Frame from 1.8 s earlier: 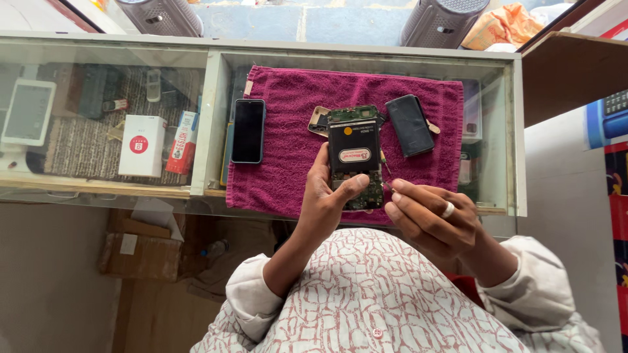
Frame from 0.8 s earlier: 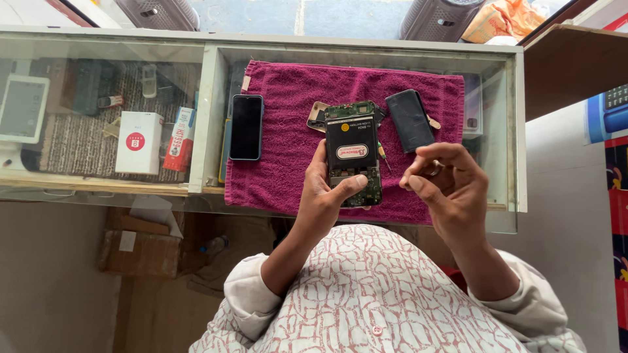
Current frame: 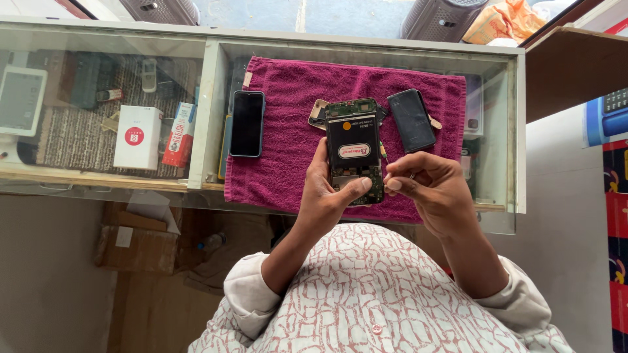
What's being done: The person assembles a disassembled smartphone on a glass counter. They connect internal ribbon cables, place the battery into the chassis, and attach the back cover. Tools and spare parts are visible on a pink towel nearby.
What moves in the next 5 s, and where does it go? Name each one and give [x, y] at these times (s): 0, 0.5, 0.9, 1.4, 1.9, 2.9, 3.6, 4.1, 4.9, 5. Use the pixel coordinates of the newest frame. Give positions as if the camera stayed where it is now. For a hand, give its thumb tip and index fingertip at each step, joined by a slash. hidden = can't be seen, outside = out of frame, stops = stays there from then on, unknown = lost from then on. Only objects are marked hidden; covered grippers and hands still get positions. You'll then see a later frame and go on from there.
disassembled smartphone with battery: [354, 152] [354, 153] [355, 154] [352, 151] [350, 150] [354, 150] [356, 153] [354, 151] [363, 178] [360, 181]
left hand: [368, 181]/[354, 143] [370, 181]/[355, 144] [370, 183]/[356, 146] [372, 181]/[352, 144] [369, 179]/[350, 147] [378, 183]/[354, 144] [373, 185]/[355, 141] [369, 173]/[356, 138] [358, 177]/[373, 170] [355, 179]/[369, 179]
right hand: [396, 182]/[393, 168] [398, 180]/[397, 173] [393, 180]/[392, 171] [387, 179]/[390, 172] [389, 185]/[387, 171] [387, 185]/[391, 176] [395, 171]/[391, 161] [383, 174]/[384, 164] [371, 187]/[378, 181] [372, 189]/[377, 183]

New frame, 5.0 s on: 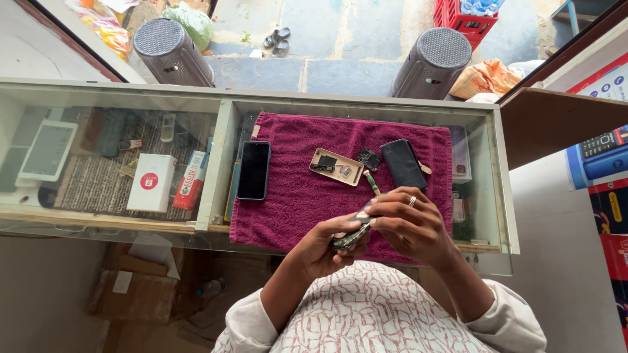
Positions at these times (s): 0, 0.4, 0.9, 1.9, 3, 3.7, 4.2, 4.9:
disassembled smartphone with battery: [359, 222] [358, 221] [363, 214] [368, 226] [367, 232] [369, 232] [372, 230] [373, 229]
left hand: [355, 219]/[367, 220] [315, 191]/[361, 221] [356, 195]/[353, 189] [372, 198]/[366, 200] [371, 206]/[368, 205] [374, 208]/[370, 205] stops
right hand: [370, 228]/[374, 223] [373, 223]/[373, 218] [372, 216]/[377, 210] [375, 223]/[374, 221] [380, 224]/[371, 227] [379, 222]/[376, 224] [381, 224]/[380, 225] [385, 225]/[379, 225]

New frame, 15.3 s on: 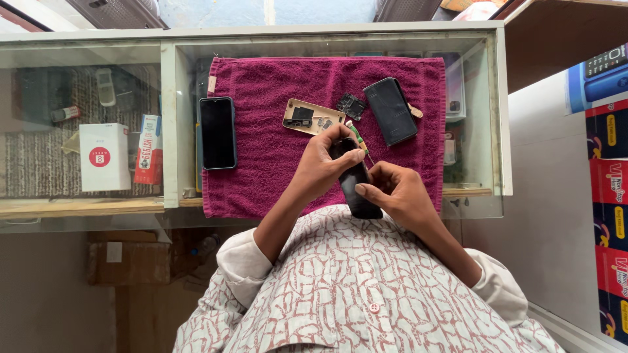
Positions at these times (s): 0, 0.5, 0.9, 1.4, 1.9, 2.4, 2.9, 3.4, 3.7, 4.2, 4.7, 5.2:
disassembled smartphone with battery: [356, 180] [358, 169] [358, 169] [348, 170] [345, 174] [350, 171] [355, 166] [354, 161] [349, 162] [345, 166] [337, 164] [330, 158]
left hand: [362, 153]/[355, 148] [346, 148]/[340, 125] [353, 171]/[355, 161] [344, 170]/[346, 163] [342, 173]/[345, 163] [345, 170]/[348, 160] [352, 164]/[354, 154] [353, 170]/[354, 160] [351, 172]/[351, 161] [348, 178]/[346, 170] [342, 175]/[340, 166] [334, 168]/[334, 160]
right hand: [360, 189]/[367, 188] [369, 174]/[374, 179] [371, 174]/[372, 178] [419, 182]/[414, 181] [454, 224]/[454, 205] [442, 212]/[451, 185] [378, 158]/[376, 146] [362, 166]/[361, 163] [363, 162]/[367, 145] [362, 163]/[361, 154] [350, 164]/[353, 150] [374, 178]/[376, 166]

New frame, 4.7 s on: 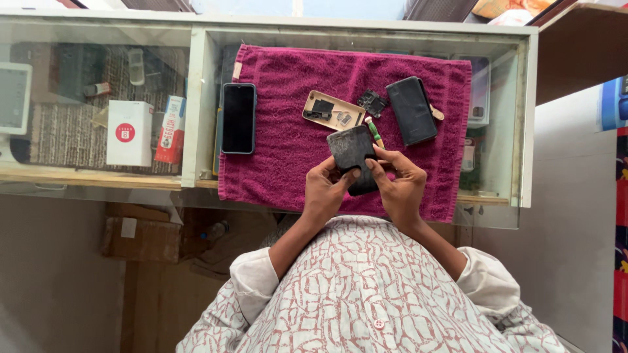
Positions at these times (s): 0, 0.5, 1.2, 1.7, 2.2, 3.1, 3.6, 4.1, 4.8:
disassembled smartphone with battery: [355, 160] [349, 153] [352, 148] [336, 169] [347, 174] [357, 177] [354, 177] [354, 170] [340, 155]
left hand: [359, 171]/[358, 162] [352, 163]/[353, 155] [349, 157]/[357, 147] [334, 157]/[343, 172] [351, 157]/[357, 187] [336, 162]/[350, 163] [334, 159]/[351, 166] [331, 152]/[356, 157] [313, 140]/[345, 134]
right hand: [369, 161]/[373, 147] [397, 175]/[399, 164] [397, 228]/[403, 219] [391, 166]/[389, 155] [371, 167]/[363, 163] [372, 166]/[363, 167] [370, 167]/[362, 167] [369, 160]/[363, 158] [375, 122]/[374, 117]

